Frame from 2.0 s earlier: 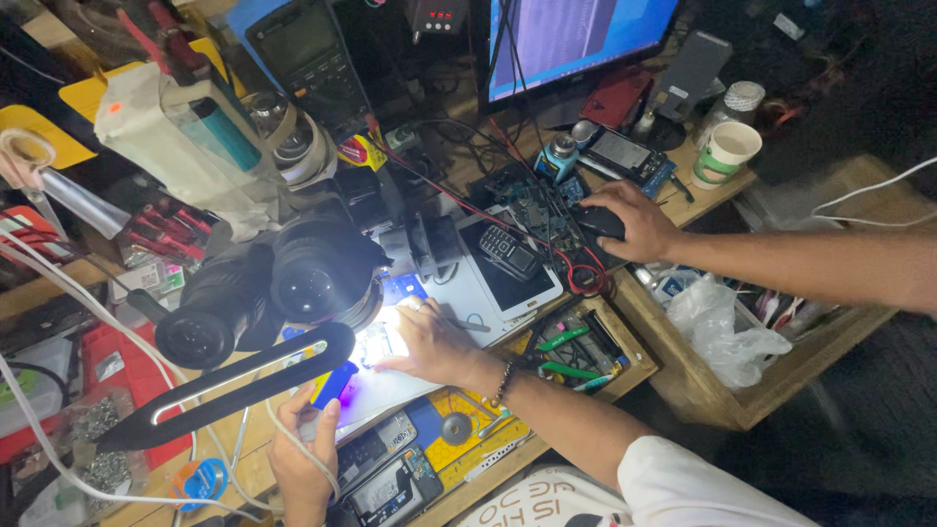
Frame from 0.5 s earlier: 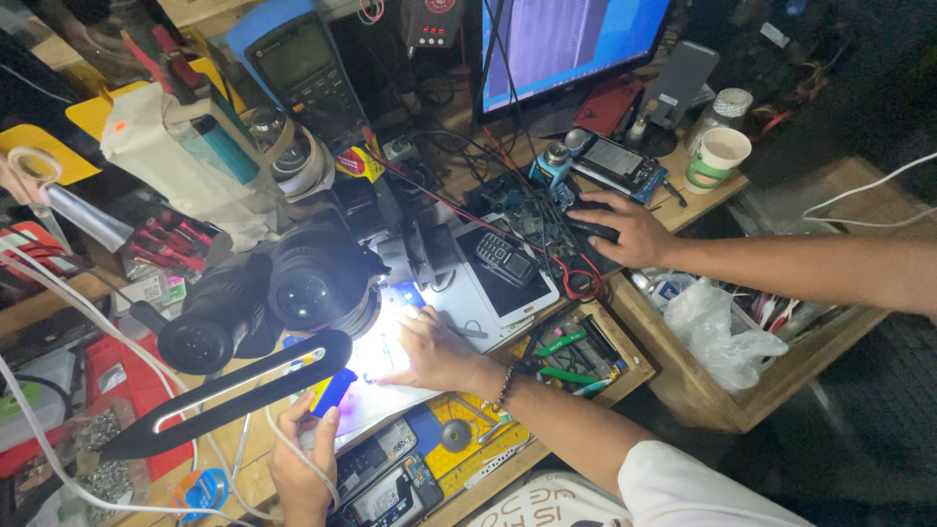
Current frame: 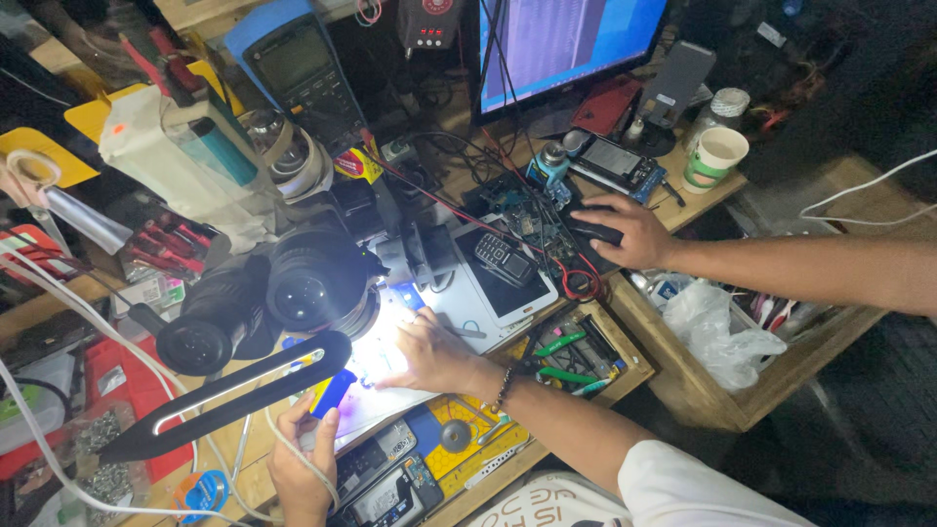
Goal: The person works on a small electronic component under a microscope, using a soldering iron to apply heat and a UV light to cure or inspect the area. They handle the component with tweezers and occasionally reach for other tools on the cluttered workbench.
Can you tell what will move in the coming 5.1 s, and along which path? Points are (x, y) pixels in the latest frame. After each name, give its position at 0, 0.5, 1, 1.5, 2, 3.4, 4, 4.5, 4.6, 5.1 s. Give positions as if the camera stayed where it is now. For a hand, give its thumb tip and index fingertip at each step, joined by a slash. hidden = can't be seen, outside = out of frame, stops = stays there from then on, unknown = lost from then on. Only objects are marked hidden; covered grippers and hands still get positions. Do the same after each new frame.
small phone circuit board: (381, 351) (381, 353) (379, 354) (380, 354) (381, 352) hidden (371, 377) (361, 403) stops
right hand: (379, 390)/(398, 350) (379, 389)/(401, 350) (379, 388)/(400, 351) (379, 389)/(399, 350) (380, 385)/(400, 347) (377, 374)/(384, 323) (377, 404)/(363, 358) (374, 425)/(355, 376) (375, 426)/(357, 376) (384, 417)/(369, 367)

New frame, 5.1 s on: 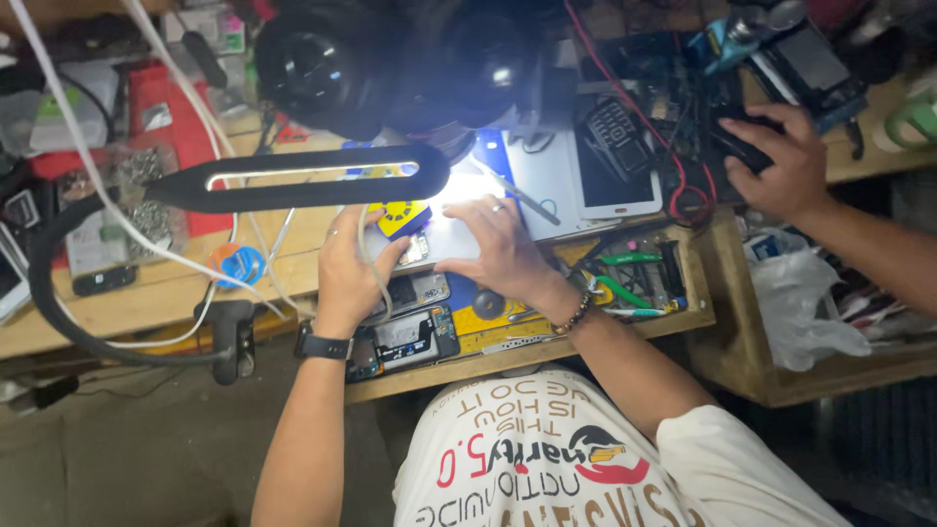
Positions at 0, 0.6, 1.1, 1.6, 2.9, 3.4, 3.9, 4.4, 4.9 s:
left hand: (404, 244)/(375, 207) (406, 249)/(379, 212) (349, 301)/(326, 277) (417, 349)/(409, 348) (435, 351)/(422, 358) (437, 357)/(424, 357) (436, 358)/(422, 355) (434, 361)/(420, 360) (417, 368)/(414, 363)
right hand: (438, 270)/(446, 212) (442, 267)/(446, 211) (451, 273)/(458, 213) (455, 290)/(464, 239) (612, 339)/(615, 338) (708, 438)/(707, 430) (659, 304)/(666, 306) (653, 251)/(659, 254) (489, 245)/(496, 248)

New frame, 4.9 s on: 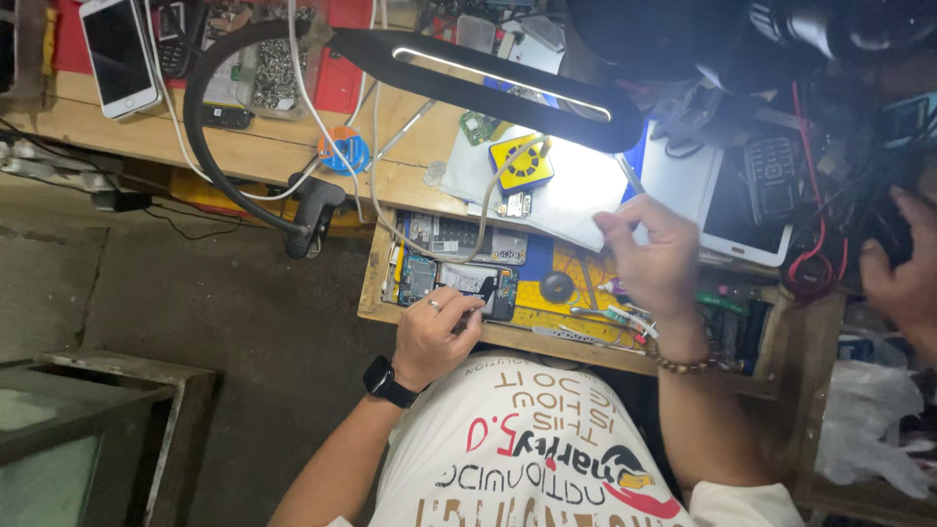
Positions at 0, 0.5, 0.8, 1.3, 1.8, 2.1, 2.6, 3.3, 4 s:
yellow and blue UV lamp: (521, 162) (521, 162) (514, 164) (483, 151) (453, 146) (440, 144) (424, 138) (432, 124) (432, 124)
small phone circuit board: (515, 203) (515, 203) (515, 203) (515, 203) (530, 190) (555, 183) (618, 162) (618, 162) (594, 163)
left hand: (474, 313)/(475, 307) (460, 203)/(459, 179) (506, 200)/(489, 135) (486, 179)/(460, 127) (451, 171)/(420, 126) (442, 165)/(412, 127) (431, 164)/(403, 129) (531, 232)/(539, 213) (571, 203)/(573, 163)
right hand: (600, 220)/(606, 226) (569, 213)/(568, 198) (567, 213)/(573, 192) (529, 224)/(552, 174) (522, 221)/(548, 161) (535, 203)/(578, 157) (589, 284)/(597, 277) (720, 321)/(724, 314) (747, 321)/(770, 322)

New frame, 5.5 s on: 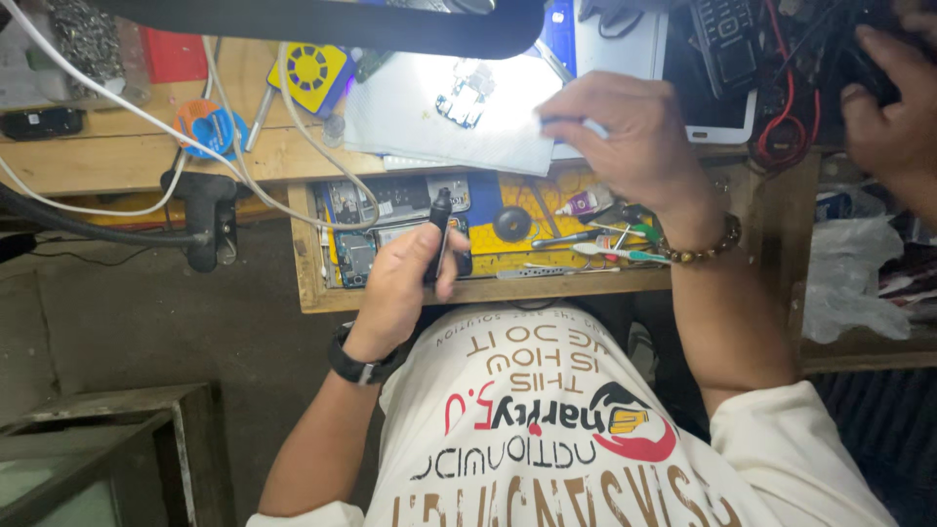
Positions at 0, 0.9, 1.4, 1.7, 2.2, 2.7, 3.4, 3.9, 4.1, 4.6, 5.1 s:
small phone circuit board: (466, 95) (466, 95) (466, 95) (466, 95) (466, 95) (466, 95) (466, 95) (470, 131) (470, 133) (479, 127) (488, 122)
black syringe tube: (436, 234) (437, 228) (442, 225) (451, 219) (464, 223) (466, 225) (464, 248) (477, 170) (479, 167) (477, 160) (475, 156)
silver precision knife: (565, 239) (565, 239) (549, 238) (582, 237) (608, 195) (580, 205) (609, 194) (587, 123) (576, 129) (559, 122) (552, 125)
left hand: (432, 229)/(460, 243) (455, 225)/(446, 219) (462, 221)/(448, 218) (470, 217)/(456, 213) (471, 228)/(463, 218) (476, 229)/(462, 219) (488, 218)/(464, 226) (487, 144)/(459, 150) (488, 143)/(457, 152) (488, 144)/(462, 146) (491, 141)/(466, 133)
right hand: (539, 135)/(539, 119) (572, 46)/(571, 36) (559, 243)/(567, 238) (575, 238)/(580, 232) (582, 205)/(604, 184) (550, 219)/(574, 194) (576, 196)/(593, 176) (547, 111)/(562, 99) (539, 113)/(551, 102) (539, 115)/(547, 96) (534, 120)/(548, 100)

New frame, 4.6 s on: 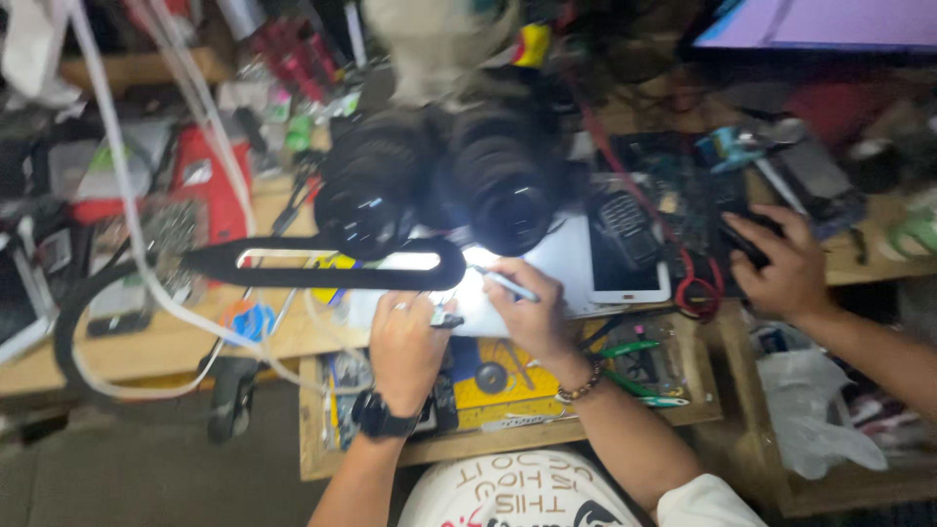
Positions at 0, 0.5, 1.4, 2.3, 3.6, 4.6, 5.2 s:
silver precision knife: (507, 283) (506, 286) (504, 289) (492, 281) (490, 284) stops
left hand: (452, 306)/(433, 310) (454, 304)/(435, 301) (462, 302)/(440, 293) (434, 307)/(422, 310) (451, 307)/(429, 309) stops
right hand: (487, 281)/(491, 269) (485, 285)/(493, 271) (487, 287)/(491, 275) (470, 288)/(470, 271) stops

